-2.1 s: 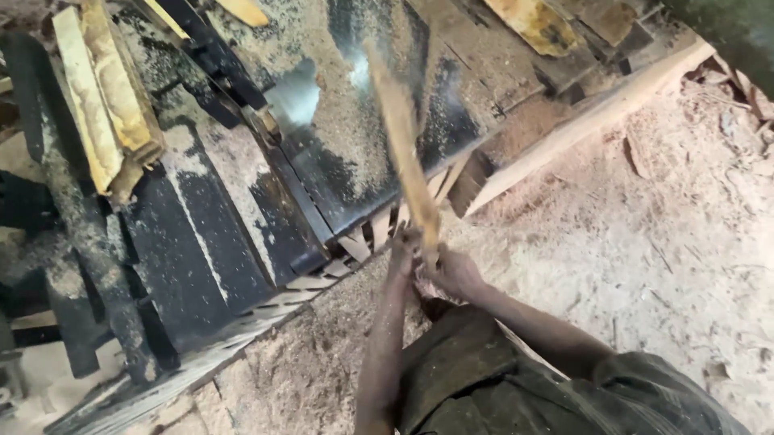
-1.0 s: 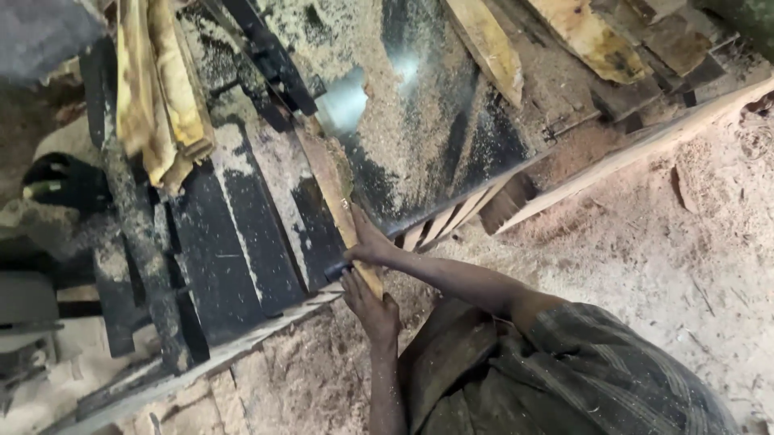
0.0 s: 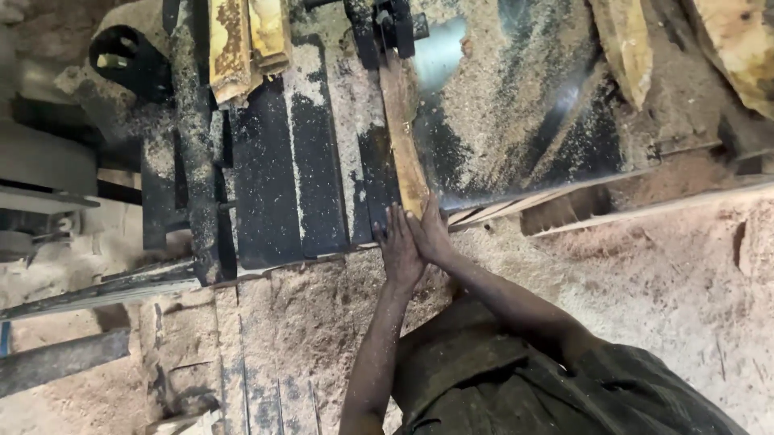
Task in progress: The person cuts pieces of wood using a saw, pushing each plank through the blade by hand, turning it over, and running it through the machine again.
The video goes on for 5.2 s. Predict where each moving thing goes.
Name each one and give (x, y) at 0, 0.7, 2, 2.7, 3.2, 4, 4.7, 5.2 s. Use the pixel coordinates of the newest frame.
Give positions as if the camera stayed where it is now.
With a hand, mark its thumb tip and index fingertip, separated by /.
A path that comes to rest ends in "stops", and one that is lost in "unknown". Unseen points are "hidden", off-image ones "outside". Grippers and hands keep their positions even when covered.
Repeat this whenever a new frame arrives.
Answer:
narrow tapered wood slat: (402, 130) (374, 127) hidden hidden hidden hidden hidden hidden
pointed bark-edged slat: (624, 48) (624, 48) (468, 343) (459, 188) (444, 143) (428, 99) (427, 61) hidden
pale flat wood slat: hidden hidden (644, 37) (644, 37) (644, 37) (644, 37) outside (538, 138)
left hand: (431, 239)/(403, 208) (390, 211)/(360, 184) (400, 361)/(424, 353) (428, 291)/(399, 264) (412, 255)/(373, 228) (388, 206)/(356, 183) (375, 187)/(332, 172) (466, 236)/(462, 232)
right hand: (410, 212)/(437, 190) (449, 135)/(474, 91) (399, 368)/(439, 308) (377, 252)/(417, 207) (386, 236)/(408, 200) (431, 172)/(445, 134) (572, 65)/(602, 42) (472, 270)/(504, 247)

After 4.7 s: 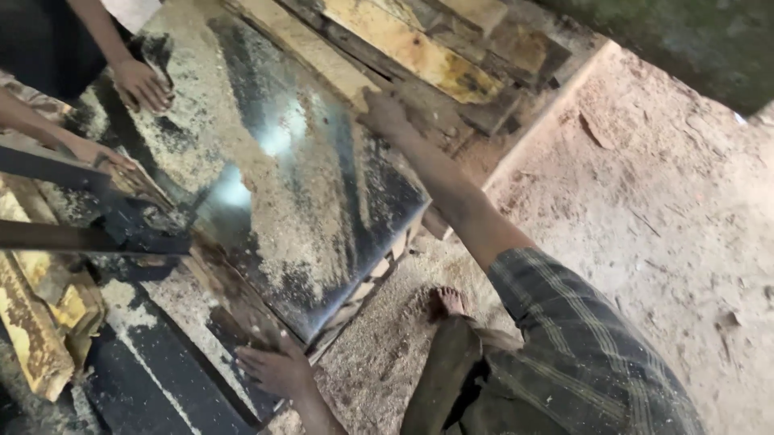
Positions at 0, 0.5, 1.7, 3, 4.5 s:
pale flat wood slat: (308, 51) (359, 214) (285, 376) (229, 332) hidden
left hand: (282, 332)/(238, 349) (380, 311)/(381, 301) outside/(375, 429) (326, 404)/(309, 394) (278, 348)/(232, 344)
right hand: (355, 120)/(363, 87) (403, 337)/(409, 303) outside/(330, 365) (324, 397)/(315, 356) (345, 129)/(356, 76)

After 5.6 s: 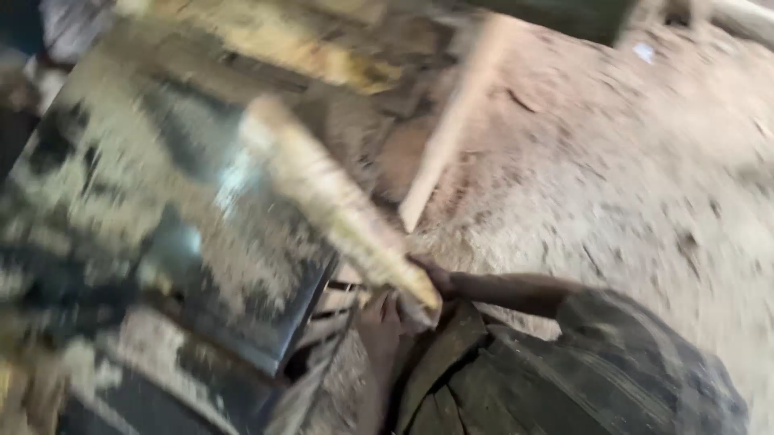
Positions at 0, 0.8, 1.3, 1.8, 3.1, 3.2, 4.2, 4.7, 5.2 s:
thick wavy-edged wood block: (339, 205) (348, 214) (366, 199) (345, 266) (282, 290) (283, 285) (252, 278) (225, 273) (208, 265)
left hand: (392, 297)/(394, 297) (354, 173)/(312, 160) (443, 328)/(414, 302) (434, 326)/(428, 309) (421, 352)/(369, 343) (419, 351)/(367, 342) (382, 337)/(330, 330) (346, 325)/(295, 318) (322, 317)/(270, 305)
right hand: (400, 277)/(394, 267) (405, 247)/(389, 258) (416, 228)/(399, 240) (432, 298)/(417, 258) (376, 342)/(364, 283) (374, 340)/(364, 281) (338, 313)/(334, 261) (300, 298)/(299, 251) (277, 282)/(278, 239)

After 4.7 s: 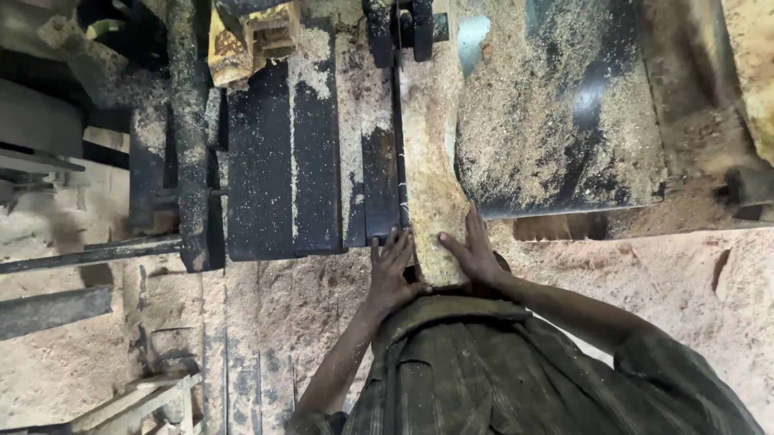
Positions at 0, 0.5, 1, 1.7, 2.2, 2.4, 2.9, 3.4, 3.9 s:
thick wavy-edged wood block: (433, 151) (436, 131) (433, 105) (423, 82) (469, 41) (459, 32) (508, 58) (556, 83) (603, 108)
weathered grey wood slat: hidden (693, 43) (693, 43) (693, 43) (693, 43) (697, 16) (621, 61) (471, 203) (422, 224)
left hand: (433, 289)/(411, 236) (429, 263)/(410, 204) (425, 207)/(407, 161) (409, 168)/(386, 141) (420, 178)/(400, 147) (422, 176)/(401, 149) (425, 168)/(404, 138) (487, 342)/(486, 329) (439, 373)/(430, 351)
right hand: (441, 235)/(475, 202) (441, 202)/(475, 174) (440, 153)/(472, 126) (424, 128)/(447, 104) (630, 76)/(702, 43) (659, 72)/(747, 46) (579, 107)/(636, 92) (466, 307)/(495, 285) (407, 329)/(446, 274)

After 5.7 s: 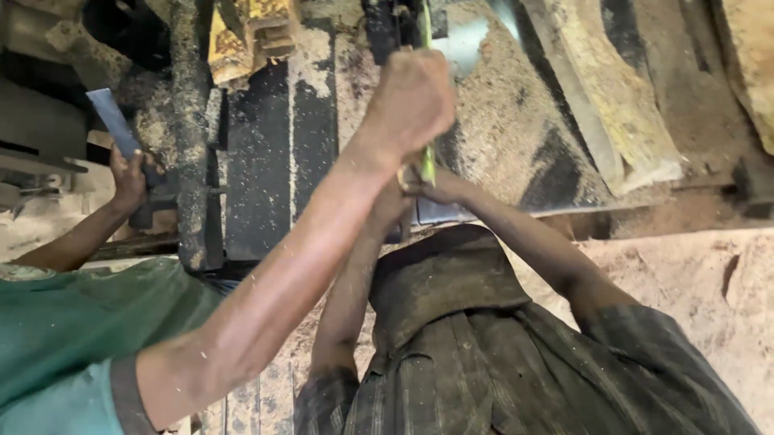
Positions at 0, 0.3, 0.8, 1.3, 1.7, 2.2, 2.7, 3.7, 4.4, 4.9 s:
thick wavy-edged wood block: (599, 91) (599, 91) (509, 141) (460, 278) (428, 252) (414, 197) (406, 157) (398, 104) (584, 101) (584, 101)
weathered grey wood slat: (414, 163) (403, 137) hidden hidden hidden hidden hidden hidden hidden hidden
long golden-brown plank: hidden hidden hidden hidden hidden hidden hidden hidden (581, 21) (525, 103)
left hand: (433, 116)/(431, 112) (408, 226)/(374, 190) (457, 281)/(439, 254) (464, 411)/(454, 370) (444, 409)/(421, 345) (421, 352)/(396, 300) (411, 298)/(386, 238) (397, 208)/(379, 185) (386, 195)/(364, 161) (459, 234)/(448, 215)
right hand: (403, 192)/(407, 168) (500, 119)/(540, 76) (484, 179)/(540, 134) (469, 377)/(486, 326) (441, 327)/(458, 287) (424, 266)/(439, 235) (424, 198)/(429, 176) (413, 205)/(434, 172) (534, 57)/(593, 7) (492, 177)/(525, 138)

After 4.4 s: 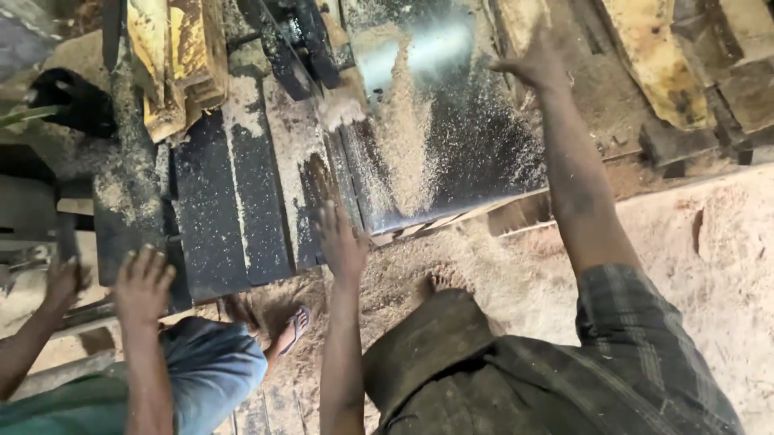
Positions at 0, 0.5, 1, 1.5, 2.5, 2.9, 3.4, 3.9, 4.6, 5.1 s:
thick wavy-edged wood block: (339, 73) (339, 73) (339, 73) (339, 73) (339, 73) (339, 73) (339, 73) (339, 73) (339, 73) (503, 66)
long golden-brown plank: (522, 30) (481, 119) (426, 272) (406, 257) (391, 213) (384, 197) (374, 181) (373, 178) (358, 109) (341, 83)
left hand: (366, 227)/(338, 199) (443, 253)/(431, 234) (446, 381)/(452, 362) (428, 367)/(436, 349) (401, 309)/(378, 284) (392, 284)/(372, 260) (385, 256)/(362, 235) (393, 299)/(380, 281) (364, 185)/(360, 172) (374, 181)/(355, 151)
right hand: (485, 70)/(532, 15) (464, 192)/(489, 150) (459, 385)/(481, 331) (435, 371)/(463, 318) (421, 306)/(443, 266) (407, 279)/(432, 242) (397, 249)/(421, 212) (410, 272)/(422, 240) (386, 156)/(395, 131) (488, 89)/(521, 44)

